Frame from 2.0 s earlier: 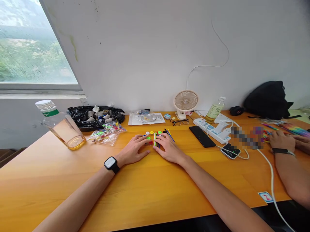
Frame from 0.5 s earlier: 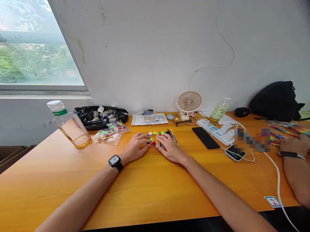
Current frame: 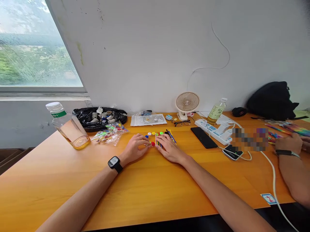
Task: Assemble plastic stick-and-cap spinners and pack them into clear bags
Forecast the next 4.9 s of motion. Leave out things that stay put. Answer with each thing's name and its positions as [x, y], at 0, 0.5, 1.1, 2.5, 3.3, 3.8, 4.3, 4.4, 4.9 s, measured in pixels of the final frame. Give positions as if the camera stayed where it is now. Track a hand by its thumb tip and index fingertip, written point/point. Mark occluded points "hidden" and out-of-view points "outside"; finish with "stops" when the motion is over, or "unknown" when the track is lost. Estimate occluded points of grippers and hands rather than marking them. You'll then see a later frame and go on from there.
green round cap: [149, 145] [151, 152] stops
green plastic stick: hidden [158, 144] [158, 146] [154, 145] [154, 150] [155, 148] [155, 149] [153, 149] [153, 151]
left hand: [150, 145]/[152, 146] [155, 155]/[155, 151] [154, 152]/[155, 149] [151, 143]/[152, 141] [151, 150]/[153, 148] [151, 149]/[151, 148] [151, 149]/[151, 148] [151, 149]/[151, 148] [153, 151]/[152, 150]
right hand: [156, 146]/[153, 141] [157, 144]/[154, 142] [157, 144]/[155, 143] [157, 143]/[157, 145] [156, 144]/[157, 150] [161, 147]/[159, 150] [155, 143]/[156, 147] [153, 150]/[155, 150] [154, 150]/[156, 150]

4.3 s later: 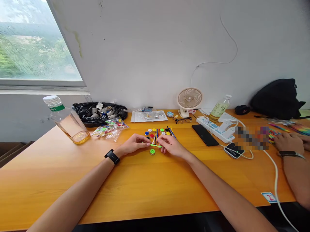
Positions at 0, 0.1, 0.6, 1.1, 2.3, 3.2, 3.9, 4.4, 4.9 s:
green round cap: [152, 151] [152, 151] [152, 151] [152, 152] [153, 157] [153, 157] [139, 169] [129, 175] [153, 160]
green plastic stick: [155, 146] [153, 146] [153, 147] [153, 150] [153, 157] [156, 155] [139, 171] [127, 175] [154, 162]
left hand: [151, 145]/[151, 145] [152, 146]/[151, 145] [153, 148]/[152, 147] [154, 150]/[152, 151] [157, 157]/[154, 153] [153, 154]/[153, 151] [143, 135]/[143, 138] [142, 134]/[142, 137] [151, 143]/[151, 146]
right hand: [156, 139]/[156, 144] [153, 146]/[155, 146] [154, 147]/[156, 147] [153, 151]/[154, 149] [155, 155]/[156, 151] [161, 144]/[162, 145] [169, 134]/[171, 145] [138, 191]/[127, 182] [154, 151]/[154, 150]

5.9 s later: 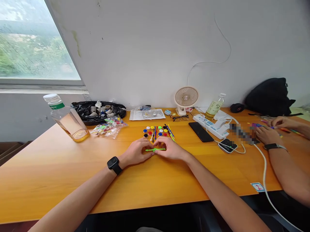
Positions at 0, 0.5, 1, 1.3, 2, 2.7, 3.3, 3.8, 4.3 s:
left hand: [155, 153]/[154, 151] [154, 153]/[154, 152] [154, 150]/[152, 147] [147, 138]/[148, 138] [145, 140]/[148, 139] [146, 141]/[150, 137] stops
right hand: [154, 152]/[153, 149] [154, 154]/[157, 153] [158, 138]/[160, 140] [161, 132]/[164, 142] [162, 133]/[155, 139] [158, 135]/[154, 139] [156, 138]/[155, 144] [157, 139]/[158, 145] [159, 137]/[158, 139]

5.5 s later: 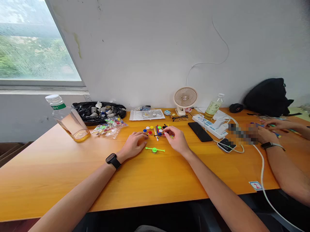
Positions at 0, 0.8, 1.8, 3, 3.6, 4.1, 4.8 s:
green round cap: [155, 150] [152, 140] [152, 137] stops
green plastic stick: [155, 150] [152, 140] [151, 137] stops
black round cap: hidden [142, 137] [153, 151] [152, 150] [153, 151] stops
black plastic stick: [161, 133] [156, 139] [157, 140] [155, 148] [154, 150] [153, 149] [151, 152]
left hand: [145, 142]/[149, 139] [142, 139]/[144, 139] [155, 155]/[156, 151] [153, 152]/[155, 149] [156, 156]/[152, 154] [157, 157]/[154, 151] [140, 133]/[142, 134]
right hand: [165, 133]/[163, 132] [162, 138]/[161, 138] [162, 139]/[161, 139] [156, 150]/[156, 149] [156, 150]/[157, 150] [160, 140]/[158, 138] [169, 131]/[172, 141]

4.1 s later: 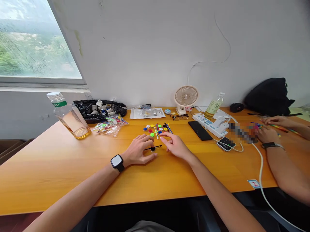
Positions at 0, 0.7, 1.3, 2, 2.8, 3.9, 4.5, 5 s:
green round cap: [152, 135] [152, 135] [152, 135] [152, 135] [144, 135] [140, 130] [135, 135] [137, 139]
green plastic stick: [152, 135] [152, 135] [152, 135] [151, 135] [144, 135] [140, 130] [136, 133] [138, 137]
white plastic stick: [156, 133] [156, 133] [156, 133] [156, 133] [156, 133] [156, 133] [157, 136] [158, 139]
left hand: [157, 155]/[154, 149] [141, 131]/[143, 132] [146, 137]/[144, 140] [147, 138]/[146, 141] [137, 130]/[137, 135] [138, 133]/[138, 132] [139, 133]/[137, 136] [143, 134]/[139, 140]
right hand: [160, 138]/[159, 137] [169, 130]/[172, 139] [170, 131]/[174, 138] [168, 133]/[173, 140] [167, 136]/[170, 141] [162, 143]/[158, 139] [162, 143]/[159, 142] [163, 140]/[163, 143]

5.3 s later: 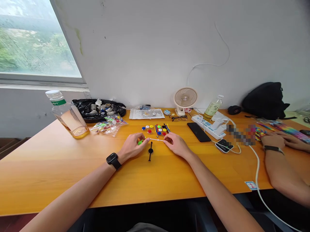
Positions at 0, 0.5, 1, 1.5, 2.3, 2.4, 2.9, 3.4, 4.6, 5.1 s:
green round cap: [140, 142] [150, 151] [161, 149] [161, 148] [163, 149] [163, 149] [163, 149] [163, 149] [163, 144] [163, 144]
green plastic stick: [141, 142] [150, 151] [162, 149] [162, 148] [163, 148] [163, 148] [163, 148] [163, 148] [163, 145] [163, 145]
white plastic stick: [157, 140] [157, 141] [161, 142] [162, 143] [160, 143] [161, 143] [161, 139] [170, 122] [173, 124] [157, 122]
black round cap: [151, 151] [156, 153] [161, 156] [161, 154] [165, 154] stops
black plastic stick: [151, 151] [157, 152] [163, 156] [163, 154] [165, 154] stops
blue round cap: [143, 128] [143, 128] [143, 128] [143, 128] [143, 128] [143, 128] [143, 128] [143, 128] [143, 128] [150, 132]
left hand: [149, 138]/[145, 143] [152, 156]/[156, 153] [157, 162]/[164, 153] [159, 171]/[163, 162] [159, 171]/[168, 161] [160, 166]/[167, 157] [153, 145]/[156, 141] [161, 156]/[164, 155] [144, 137]/[145, 129] [150, 146]/[151, 129]
right hand: [164, 141]/[165, 142] [165, 141]/[165, 142] [164, 141]/[164, 142] [166, 141]/[166, 142] [167, 142]/[168, 142] [168, 142]/[167, 142] [167, 140]/[168, 141] [174, 128]/[173, 130] [172, 132]/[171, 129] [162, 126]/[157, 128]

